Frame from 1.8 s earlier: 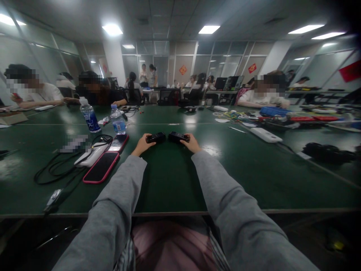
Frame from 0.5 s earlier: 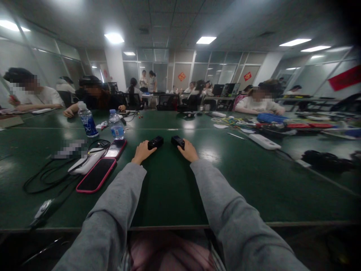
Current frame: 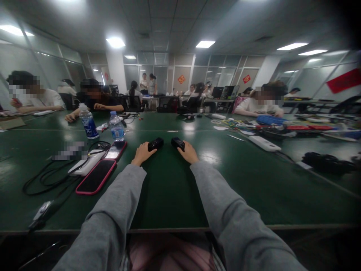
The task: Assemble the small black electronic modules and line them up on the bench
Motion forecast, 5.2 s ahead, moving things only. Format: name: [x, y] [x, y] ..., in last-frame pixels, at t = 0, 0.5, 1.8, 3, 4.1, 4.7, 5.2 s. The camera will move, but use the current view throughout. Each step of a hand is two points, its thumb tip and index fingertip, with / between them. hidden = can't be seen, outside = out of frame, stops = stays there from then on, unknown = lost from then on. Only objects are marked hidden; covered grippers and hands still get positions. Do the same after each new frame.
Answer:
black module: [178, 143] [178, 144] [173, 140] [188, 145] [189, 145] [187, 142] [187, 142]
black module: [156, 144] [156, 144] [164, 138] [146, 145] [146, 144] stops
left hand: [156, 149]/[151, 146] [157, 149]/[151, 145] [168, 143]/[163, 134] [166, 150]/[169, 145] [165, 148]/[166, 144] [163, 142]/[151, 129] [151, 139]/[141, 132]
right hand: [179, 148]/[183, 141] [179, 148]/[183, 141] [173, 146]/[175, 137] [172, 148]/[172, 138] [173, 145]/[173, 138] [174, 144]/[176, 133] [185, 142]/[189, 137]

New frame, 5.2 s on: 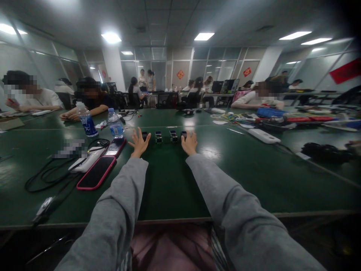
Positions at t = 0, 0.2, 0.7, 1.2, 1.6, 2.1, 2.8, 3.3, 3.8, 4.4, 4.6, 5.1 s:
left hand: [149, 134]/[138, 128] [150, 136]/[141, 129] [150, 142]/[147, 134] [150, 142]/[148, 134] [151, 138]/[148, 132] [159, 145]/[160, 138] [157, 144]/[160, 139] [157, 144]/[161, 139] [156, 144]/[159, 137] [153, 144]/[155, 138] [153, 144]/[155, 138] [147, 140]/[150, 134]
right hand: [183, 137]/[187, 131] [184, 138]/[186, 136] [184, 138]/[184, 135] [183, 139]/[182, 134] [181, 139]/[182, 133] [174, 146]/[172, 138] [171, 148]/[171, 138] [172, 150]/[170, 140] [175, 144]/[175, 134] [179, 144]/[179, 136] [179, 144]/[179, 136] [179, 143]/[179, 132]

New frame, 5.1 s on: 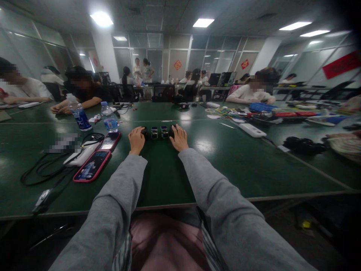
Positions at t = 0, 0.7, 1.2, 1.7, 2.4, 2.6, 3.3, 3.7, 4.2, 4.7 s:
left hand: [141, 134]/[144, 128] [140, 139]/[137, 137] [140, 140]/[138, 137] [149, 135]/[148, 128] [142, 132]/[136, 127] [142, 135]/[139, 138] [146, 134]/[144, 130] [146, 134]/[144, 132] [145, 134]/[143, 130] [136, 139]/[136, 133]
right hand: [172, 137]/[173, 126] [182, 139]/[183, 138] [182, 139]/[182, 138] [182, 139]/[182, 138] [176, 138]/[178, 127] [176, 138]/[179, 126] [175, 139]/[176, 130] [176, 139]/[176, 131] [175, 139]/[175, 128] [174, 139]/[171, 134]

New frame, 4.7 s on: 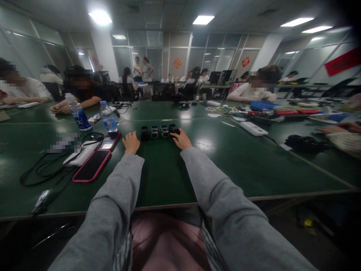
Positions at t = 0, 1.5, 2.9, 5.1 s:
right hand: [174, 138]/[171, 133] [176, 137]/[175, 129] [179, 136]/[182, 130] unknown

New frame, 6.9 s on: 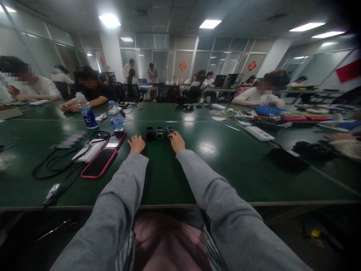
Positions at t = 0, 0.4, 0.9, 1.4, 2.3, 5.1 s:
green and silver module: [170, 132] [174, 133] [175, 132] [177, 133] [181, 135] hidden
right hand: [172, 138]/[169, 136] [177, 137]/[175, 134] [171, 139]/[170, 135] [173, 138]/[173, 132] [179, 137]/[180, 134] unknown

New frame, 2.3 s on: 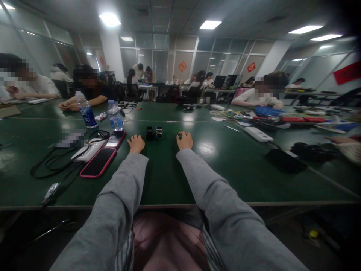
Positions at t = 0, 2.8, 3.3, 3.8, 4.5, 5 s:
green and silver module: [180, 135] hidden hidden hidden [282, 153] [282, 153]

